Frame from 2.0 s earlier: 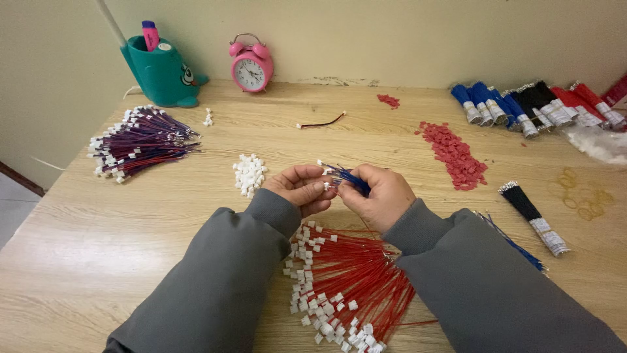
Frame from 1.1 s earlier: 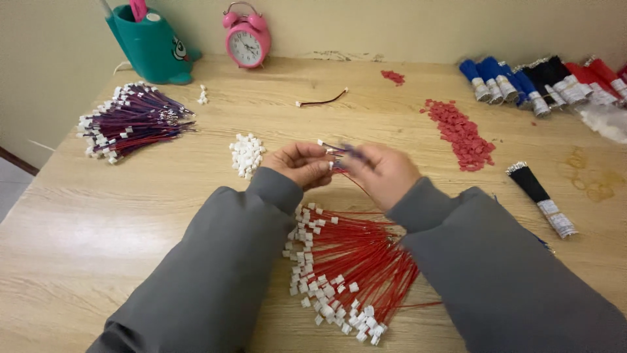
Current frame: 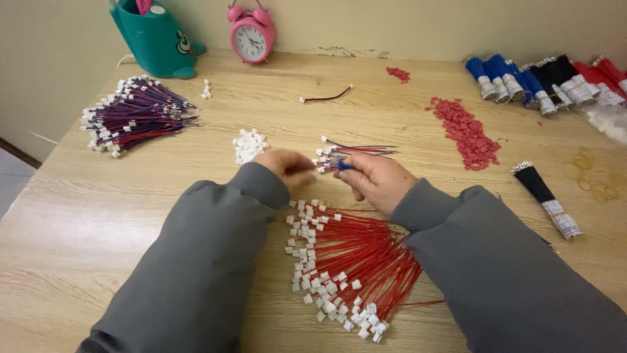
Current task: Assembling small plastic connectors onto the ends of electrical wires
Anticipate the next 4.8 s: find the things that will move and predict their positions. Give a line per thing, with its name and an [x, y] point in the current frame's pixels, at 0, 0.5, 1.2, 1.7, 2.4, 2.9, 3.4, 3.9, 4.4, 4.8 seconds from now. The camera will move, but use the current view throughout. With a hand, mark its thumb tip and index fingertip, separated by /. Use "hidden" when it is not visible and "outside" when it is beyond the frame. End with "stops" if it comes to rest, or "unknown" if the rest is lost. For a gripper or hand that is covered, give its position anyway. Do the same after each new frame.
bunch of blue wires: [344, 166] [347, 175] [342, 170] [343, 167] [355, 158] [356, 154] [366, 153] [365, 151] [368, 154] [361, 159]
red wire with white connector: hidden [345, 209] [335, 181] [335, 179] [337, 172] [338, 171] [342, 168] stops
left hand: [314, 176]/[315, 166] [316, 205]/[325, 202] [320, 182]/[323, 172] [331, 173]/[328, 168] [334, 170]/[333, 166] [330, 160]/[333, 163] [330, 169]/[335, 157] [329, 164]/[334, 149] [331, 165]/[336, 155] [331, 168]/[336, 158]
right hand: [341, 172]/[342, 182] [346, 189]/[349, 184] [344, 178]/[344, 180] [343, 175]/[345, 180] [344, 165]/[346, 164] [346, 158]/[346, 160] [344, 164]/[349, 157] stops

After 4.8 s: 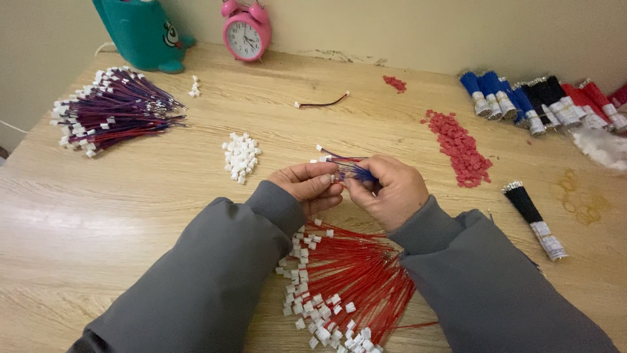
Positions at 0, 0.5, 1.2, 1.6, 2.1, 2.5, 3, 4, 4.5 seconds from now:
bunch of blue wires: [362, 175] [369, 167] [348, 159] [350, 174] [351, 184] [363, 175] [364, 178] [380, 152] [378, 149]
red wire with white connector: [343, 182] [356, 192] hidden hidden hidden hidden hidden hidden hidden
red wire with white connector: hidden hidden [347, 234] [348, 216] [338, 191] [339, 187] [338, 183] [345, 175] [338, 181]
left hand: [329, 180]/[334, 170] [334, 176]/[337, 167] [325, 231]/[326, 222] [321, 209]/[329, 206] [337, 188]/[336, 184] [326, 181]/[336, 175] [325, 182]/[335, 175] [324, 176]/[328, 169] [299, 220]/[300, 213]
right hand: [347, 179]/[352, 173] [356, 168]/[356, 164] [343, 166]/[347, 177] [348, 178]/[352, 188] [341, 192]/[342, 188] [344, 186]/[348, 181] [345, 187]/[347, 183] [369, 153]/[367, 160] [373, 147]/[369, 154]

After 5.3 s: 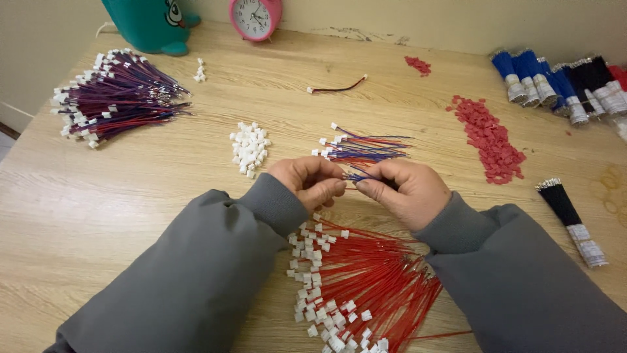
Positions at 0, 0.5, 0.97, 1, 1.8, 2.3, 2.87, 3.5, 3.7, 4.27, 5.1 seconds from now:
bunch of blue wires: [366, 179] [381, 176] [379, 178] [379, 179] [375, 181] [381, 163] [396, 145] [386, 159] [383, 157] [381, 168] [378, 169]
red wire with white connector: [351, 190] [352, 184] [352, 188] [352, 188] [353, 189] [358, 179] [354, 184] [354, 184] [354, 184] [354, 184] hidden
left hand: [342, 184]/[344, 178] [340, 181]/[343, 179] [338, 178]/[346, 178] [338, 178]/[346, 178] [338, 179]/[347, 178] [339, 174]/[342, 171] [344, 241]/[347, 230] [346, 236]/[348, 231] [337, 222]/[333, 214] [315, 208]/[321, 199] [331, 202]/[340, 193]
right hand: [360, 183]/[361, 183] [362, 183]/[364, 181] [363, 184]/[364, 182] [363, 184]/[364, 183] [364, 186]/[366, 189] [370, 158]/[369, 168] [389, 148]/[385, 152] [375, 159]/[373, 164] [373, 161]/[372, 165] [367, 169]/[367, 170] [366, 173]/[365, 169]

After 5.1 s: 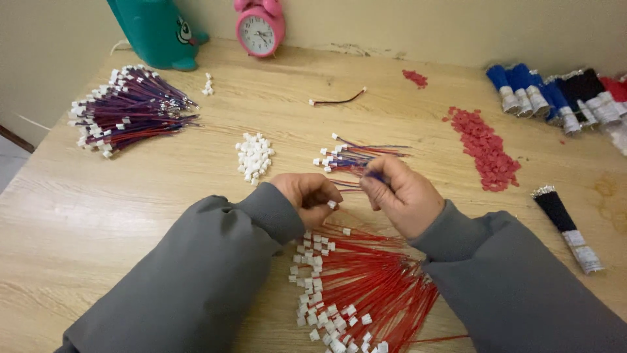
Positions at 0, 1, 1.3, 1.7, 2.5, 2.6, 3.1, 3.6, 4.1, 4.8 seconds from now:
bunch of blue wires: [376, 176] [380, 182] [379, 185] [376, 186] [370, 188] [374, 184] [386, 161] [370, 186] [373, 188] [376, 189]
red wire with white connector: [351, 216] [352, 190] [352, 191] [353, 192] [352, 195] [353, 191] [363, 198] hidden hidden hidden
red wire with white connector: hidden hidden hidden hidden hidden hidden [363, 222] [353, 232] [349, 200] [351, 200]
left hand: [332, 209]/[341, 199] [339, 191]/[343, 179] [337, 193]/[340, 181] [338, 194]/[341, 183] [342, 193]/[346, 182] [342, 187]/[344, 177] [326, 211]/[326, 192] [326, 227]/[327, 218] [331, 196]/[336, 187] [336, 199]/[338, 189]
right hand: [365, 180]/[364, 176] [364, 187]/[364, 190] [364, 192]/[364, 190] [366, 194]/[365, 194] [359, 193]/[360, 196] [361, 185]/[359, 189] [378, 161]/[372, 161] [362, 190]/[362, 190] [356, 193]/[356, 192] [361, 194]/[363, 196]

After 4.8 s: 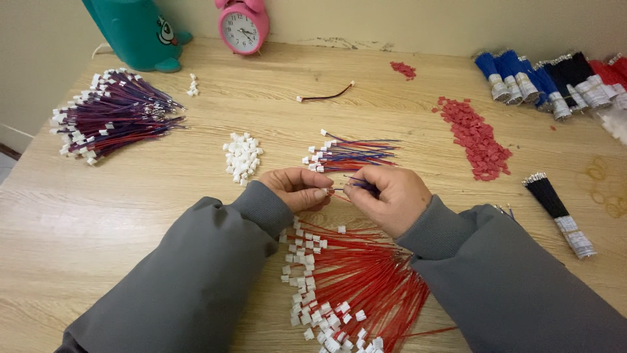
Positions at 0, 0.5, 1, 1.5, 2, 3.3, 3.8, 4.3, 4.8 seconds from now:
red wire with white connector: hidden hidden hidden hidden hidden [354, 204] [342, 192] stops
right hand: [350, 190]/[352, 192] [355, 196]/[353, 197] [355, 199]/[353, 200] [347, 194]/[347, 193] [344, 194]/[345, 192] [357, 180]/[356, 184] [352, 189]/[349, 188] stops

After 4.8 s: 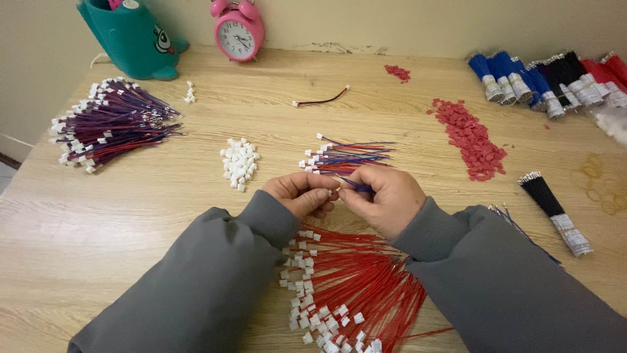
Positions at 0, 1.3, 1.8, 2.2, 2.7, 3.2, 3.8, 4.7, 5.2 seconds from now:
bunch of blue wires: [358, 186] [341, 194] [341, 192] [346, 196] [353, 186] stops
red wire with white connector: hidden [320, 226] [325, 207] [329, 198] [333, 195] stops
left hand: [327, 192]/[334, 185] [295, 221]/[295, 213] [303, 212]/[310, 205] [322, 200]/[325, 188] [325, 199]/[327, 189] [322, 191]/[324, 180] [321, 188]/[323, 178] [323, 189]/[324, 180] [326, 190]/[331, 184]
right hand: [345, 192]/[348, 190] [335, 201]/[334, 202] [337, 197]/[337, 198] [336, 198]/[333, 199] [343, 190]/[341, 187] [340, 193]/[341, 191] stops

